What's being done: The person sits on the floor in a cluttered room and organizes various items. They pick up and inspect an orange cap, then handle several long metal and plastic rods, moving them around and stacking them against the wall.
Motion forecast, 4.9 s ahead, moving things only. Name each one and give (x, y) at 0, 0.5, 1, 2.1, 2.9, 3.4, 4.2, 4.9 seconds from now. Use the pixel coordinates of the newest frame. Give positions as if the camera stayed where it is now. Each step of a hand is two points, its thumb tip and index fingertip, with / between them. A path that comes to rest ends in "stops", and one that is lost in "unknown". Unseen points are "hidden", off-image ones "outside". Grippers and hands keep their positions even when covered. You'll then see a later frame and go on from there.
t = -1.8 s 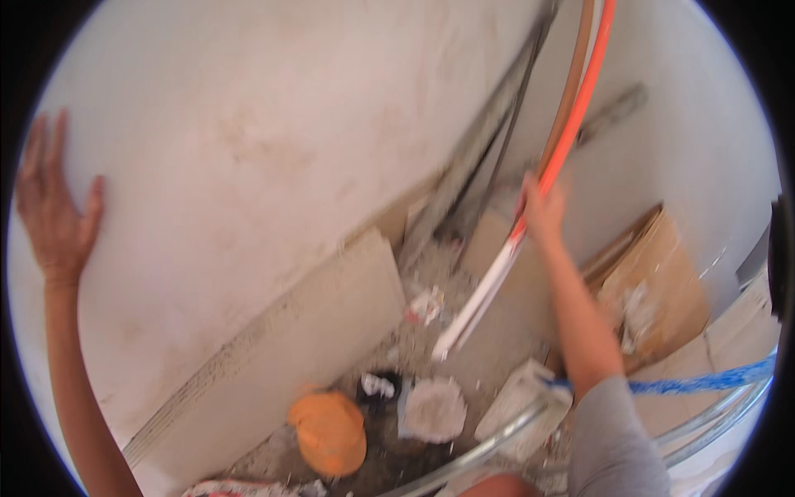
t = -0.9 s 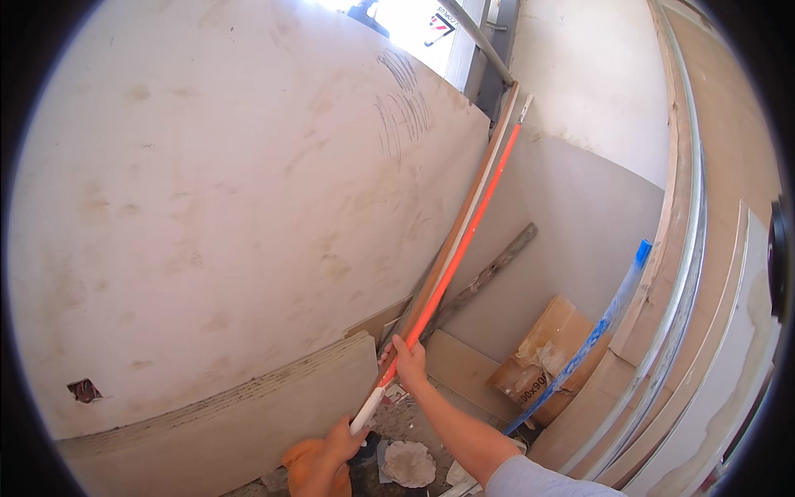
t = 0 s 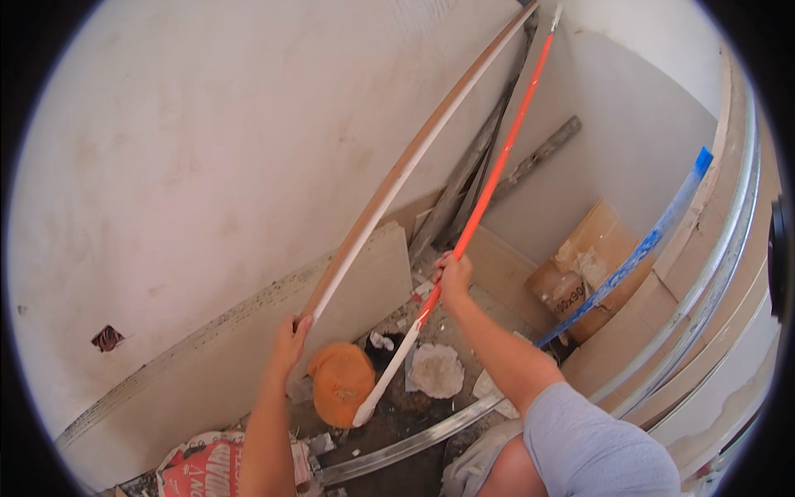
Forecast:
orange pipe with white ends: (477, 216) (473, 239) (463, 239) (471, 231) (479, 231) (475, 233) (378, 264) (322, 293)
brown and white trim strip: (388, 190) (324, 269) (310, 288) (292, 299) (266, 316) (253, 345) (320, 330) (320, 330)
left hand: (310, 317)/(301, 327) (253, 366)/(246, 360) (238, 379)/(230, 370) (242, 361)/(225, 364) (231, 363)/(215, 373) (192, 416)/(178, 413) (283, 350)/(267, 326) (209, 396)/(198, 402)
right hand: (446, 260)/(445, 256) (454, 257)/(455, 262) (444, 256)/(446, 262) (448, 257)/(451, 261) (463, 242)/(458, 243) (459, 240)/(454, 243) (375, 248)/(371, 254) (377, 245)/(378, 250)

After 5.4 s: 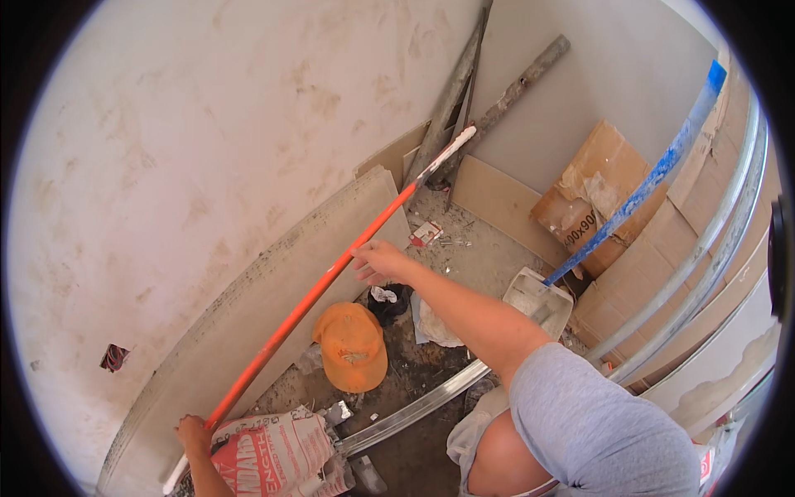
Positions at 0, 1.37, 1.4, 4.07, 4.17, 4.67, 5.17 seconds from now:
orange pipe with white ends: (320, 287) (323, 349) (324, 349) (318, 360) stops
thin dark rebar rod: (471, 89) (471, 89) (471, 89) (437, 132) (436, 161) (419, 215) (380, 263)
red and white cement sack: (276, 457) (276, 457) (276, 457) (276, 457) (276, 457) (257, 476) (270, 486)
left hand: (205, 428)/(198, 425) (226, 400)/(219, 392) (228, 398)/(221, 390) (198, 115)/(218, 85) (222, 128)/(232, 97) (325, 436)/(297, 424) (256, 428)/(257, 429)
right hand: (353, 250)/(358, 258) (394, 303)/(397, 301) (394, 303)/(397, 301) (448, 213)/(451, 224) (457, 237)/(462, 248) (502, 300)/(508, 310) (516, 354)/(525, 355)

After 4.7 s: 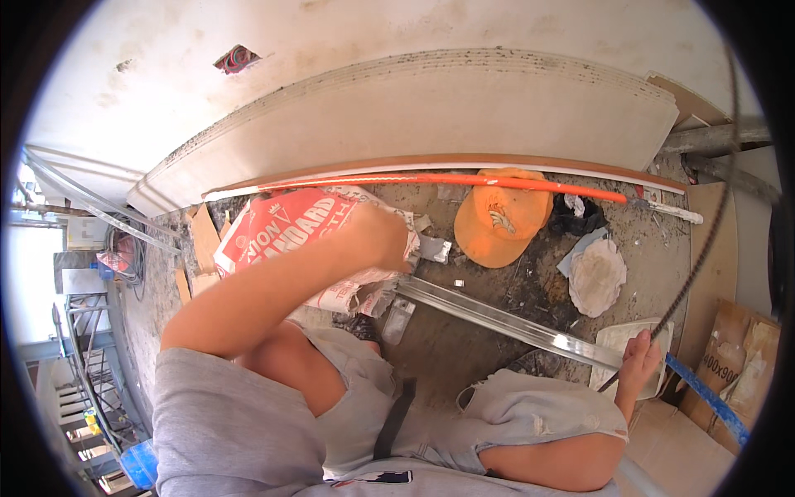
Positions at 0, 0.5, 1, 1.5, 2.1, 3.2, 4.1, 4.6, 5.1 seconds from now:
thin dark rebar rod: (720, 211) (640, 187) (455, 244) (446, 266) (455, 314) (478, 313) hidden hidden hidden
red and white cement sack: (304, 236) (303, 254) (296, 252) (311, 250) (303, 255) (346, 235) hidden hidden hidden
left hand: (402, 267)/(388, 231) (342, 205)/(344, 205) (334, 206)/(338, 190) (316, 186)/(327, 173) (318, 229)/(334, 194) (320, 278)/(330, 266) (436, 220)/(455, 196) unknown
right hand: (645, 332)/(637, 343) (598, 380)/(599, 389) (596, 398)/(603, 404) (600, 421)/(613, 424) (604, 416)/(617, 416) (568, 328)/(569, 322) (712, 259)/(717, 265) (765, 218)/(769, 239) unknown

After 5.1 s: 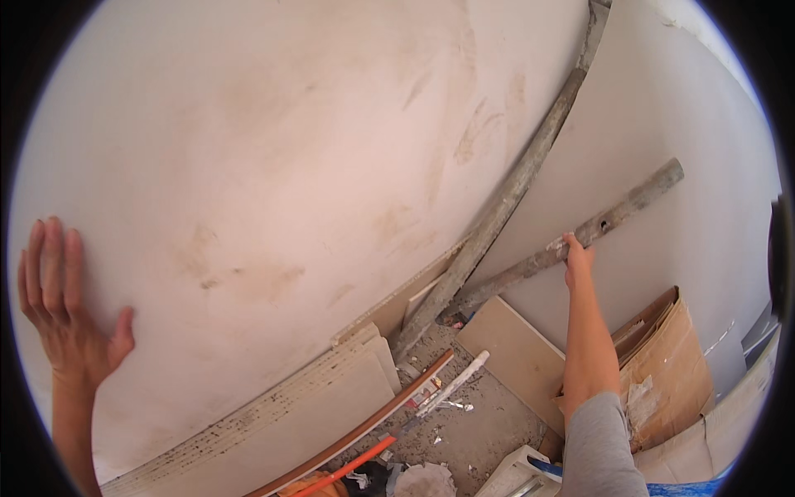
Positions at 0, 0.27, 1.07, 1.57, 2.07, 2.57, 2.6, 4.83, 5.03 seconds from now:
short gray metal pipe with a hole: (562, 250) (565, 242) (508, 411) outside outside outside outside outside outside
left hand: (99, 296)/(68, 232) (105, 293)/(70, 227) outside outside outside outside outside unknown

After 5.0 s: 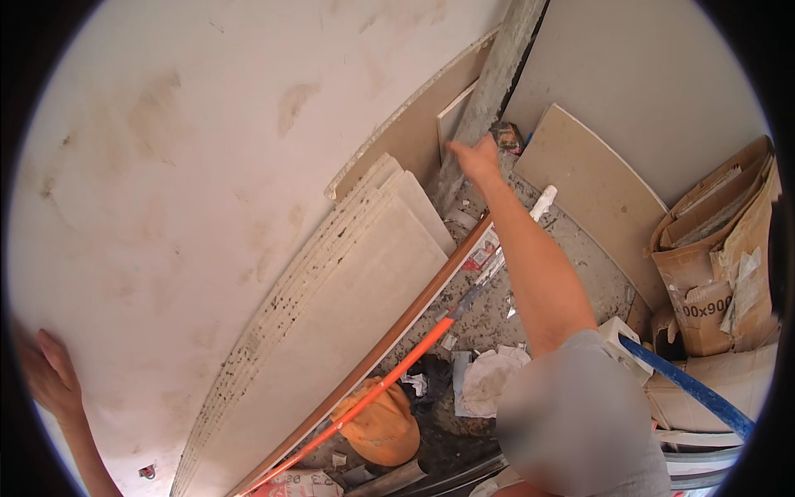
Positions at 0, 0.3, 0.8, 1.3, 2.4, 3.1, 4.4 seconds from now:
long cement-stained gray pipe: (499, 72) (499, 72) (499, 72) outside hidden hidden outside
red and white cement sack: (296, 486) (296, 486) (296, 486) (296, 486) (296, 486) (296, 486) outside
right hand: (446, 143)/(472, 132) (449, 144)/(472, 133) (449, 145)/(472, 131) (520, 9)/(544, 24) outside unknown

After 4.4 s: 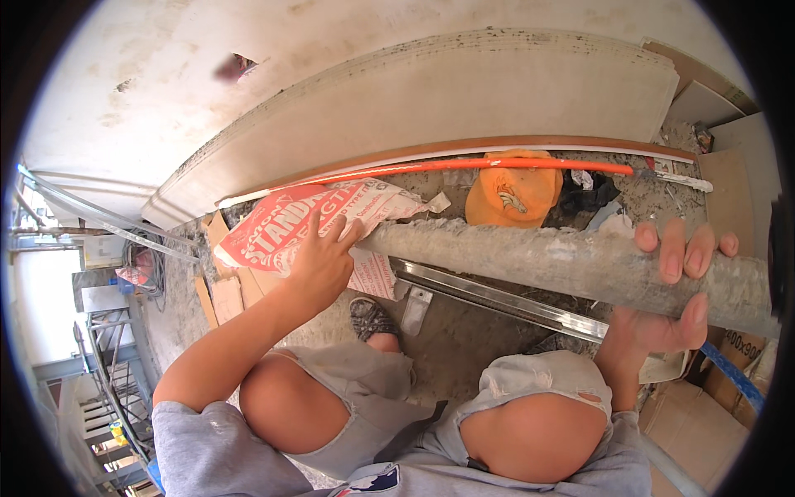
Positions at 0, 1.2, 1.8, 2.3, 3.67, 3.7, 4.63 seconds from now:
long cement-stained gray pipe: (571, 261) (583, 257) (556, 270) (493, 310) (482, 301) (476, 298) (456, 291)
red and white cement sack: (311, 230) (315, 233) (315, 233) (315, 233) (319, 245) stops
left hand: (344, 265)/(339, 254) (390, 296)/(416, 212) (448, 290)/(459, 249) (410, 300)/(426, 276) (332, 208)/(335, 207) (327, 212)/(330, 210) (329, 241)/(333, 233)
right hand: (695, 318)/(727, 240) (482, 281)/(512, 228) (596, 368)/(605, 326) (607, 375)/(614, 345) (555, 345)/(563, 321) (550, 340)/(559, 317) (532, 324)/(537, 300)

